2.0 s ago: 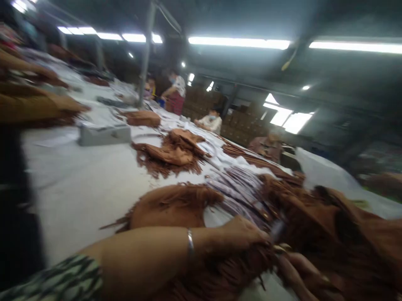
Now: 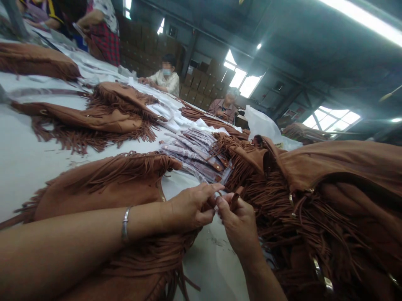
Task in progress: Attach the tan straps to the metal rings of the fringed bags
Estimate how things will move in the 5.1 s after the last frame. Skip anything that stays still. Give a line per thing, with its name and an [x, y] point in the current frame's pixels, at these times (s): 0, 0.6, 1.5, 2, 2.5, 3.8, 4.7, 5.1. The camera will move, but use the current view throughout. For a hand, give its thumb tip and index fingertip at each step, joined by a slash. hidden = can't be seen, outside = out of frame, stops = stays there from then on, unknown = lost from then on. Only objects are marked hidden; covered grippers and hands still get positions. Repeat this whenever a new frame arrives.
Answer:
tan fringed suede bag: [113, 213] [116, 216] [113, 219] [113, 220] [103, 233] [84, 223] [89, 213] [87, 210]
tan strap in plastic wrap: [227, 196] [221, 210] [220, 217] [212, 194] [208, 194] [207, 207] [202, 206] [196, 205]
left hand: [213, 213]/[226, 188] [210, 207]/[212, 204] [210, 208]/[212, 206] [211, 213]/[211, 212] [223, 217]/[202, 223] [191, 226]/[186, 218] [187, 219]/[183, 210] [185, 219]/[183, 210]
right hand: [218, 198]/[221, 211] [226, 195]/[221, 200] [225, 195]/[221, 200] [217, 200]/[221, 211] [228, 210]/[232, 220] [199, 236]/[210, 252] [194, 232]/[205, 246] [192, 228]/[206, 246]

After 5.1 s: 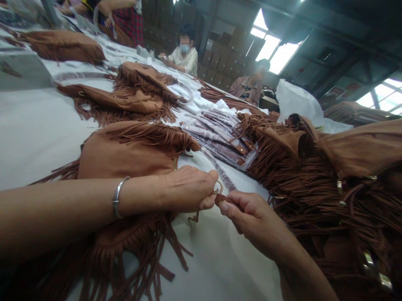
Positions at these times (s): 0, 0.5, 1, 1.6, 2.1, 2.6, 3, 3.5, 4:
tan fringed suede bag: [126, 176] [127, 174] [131, 180] [127, 190] [124, 206] [128, 217] [137, 193] [138, 200] [144, 200]
tan strap in plastic wrap: [226, 180] [227, 178] [221, 179] [229, 182] [245, 194] [260, 205] [252, 192] stops
left hand: [211, 194]/[208, 186] [205, 205]/[208, 201] [210, 219]/[218, 210] [172, 210]/[189, 205] [156, 236]/[180, 212] [222, 229]/[205, 211] [220, 231]/[217, 230] [238, 234]/[228, 237] [239, 228]/[227, 226]
right hand: [220, 203]/[234, 220] [220, 201]/[234, 217] [236, 203]/[235, 217] [235, 188]/[236, 208] unknown

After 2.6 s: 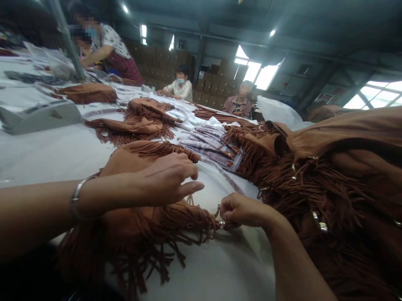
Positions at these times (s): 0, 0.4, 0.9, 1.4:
tan fringed suede bag: [138, 205] [144, 187] [146, 188] [150, 186]
left hand: [201, 196]/[192, 191] [207, 210]/[207, 213] [221, 210]/[214, 214] [219, 203]/[212, 205]
right hand: [228, 218]/[225, 220] [227, 217]/[218, 214] [223, 203]/[226, 208] [224, 192]/[225, 203]

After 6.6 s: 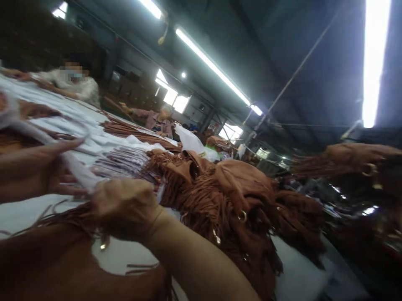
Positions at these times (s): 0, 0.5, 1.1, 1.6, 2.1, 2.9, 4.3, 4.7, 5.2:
tan fringed suede bag: [63, 263] [63, 263] [63, 263] [63, 263] [63, 263] outside outside outside outside
tan strap in plastic wrap: [75, 167] [143, 240] [164, 211] [181, 227] [164, 282] [167, 236] [146, 230] [141, 224] [142, 234]
left hand: [85, 143]/[91, 163] [160, 186]/[149, 197] [190, 237]/[177, 248] [153, 244]/[159, 232] [138, 240]/[129, 230] [109, 206]/[103, 204] [119, 209]/[119, 192] [112, 219]/[123, 200] [102, 230]/[104, 226]
right hand: [105, 200]/[105, 202] [131, 264]/[137, 231] [161, 179]/[151, 190] [137, 219]/[156, 226] [120, 246]/[117, 234] [130, 200]/[128, 204] [123, 200]/[124, 201] [120, 204]/[120, 213] [116, 218]/[125, 224]

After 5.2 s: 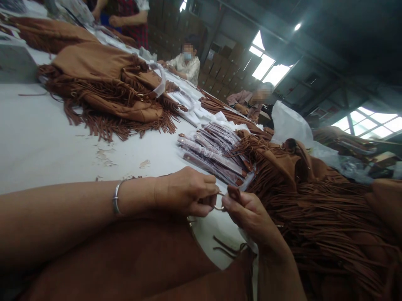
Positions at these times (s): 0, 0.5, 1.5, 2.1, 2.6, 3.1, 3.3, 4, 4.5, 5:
tan fringed suede bag: [129, 259] [139, 251] [139, 238] [134, 236] [134, 240] [134, 243] [135, 247] [139, 246] [136, 247] [134, 249]
tan strap in plastic wrap: [250, 241] [253, 224] [243, 220] [241, 215] [235, 217] [246, 236] [247, 240] [245, 236] [241, 215] [233, 218]
left hand: [208, 206]/[209, 202] [212, 207]/[211, 202] [207, 190]/[219, 184] [207, 190]/[218, 181] [206, 195]/[208, 186] [206, 198]/[207, 186] [204, 196]/[208, 183] [208, 211]/[209, 199] [208, 213]/[205, 200] [207, 214]/[202, 202]
right hand: [222, 202]/[227, 213] [220, 204]/[230, 215] [231, 182]/[223, 194] [229, 179]/[223, 189] [218, 179]/[214, 190] [215, 182]/[211, 191] [209, 185]/[209, 191] [214, 200]/[220, 207] [231, 185]/[223, 199] [221, 187]/[222, 205]

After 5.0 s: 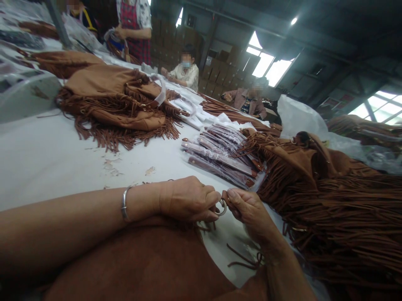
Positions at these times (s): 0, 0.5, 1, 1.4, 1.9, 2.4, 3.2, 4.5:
tan fringed suede bag: [138, 261] [138, 265] [139, 263] [140, 265] [142, 267] [141, 263] [158, 238] [125, 245]
tan strap in plastic wrap: [245, 222] [247, 228] [246, 221] [250, 230] [252, 229] [257, 216] [250, 210] [244, 217]
left hand: [216, 219]/[210, 205] [215, 222]/[215, 210] [217, 220]/[216, 208] [216, 213]/[222, 190] [217, 221]/[214, 207] [223, 196]/[212, 194] [226, 176]/[218, 171] [232, 228]/[229, 228]
right hand: [228, 187]/[231, 207] [228, 198]/[234, 218] [229, 206]/[236, 227] [225, 205]/[226, 227] [221, 208]/[232, 229] [251, 230]/[254, 233] unknown

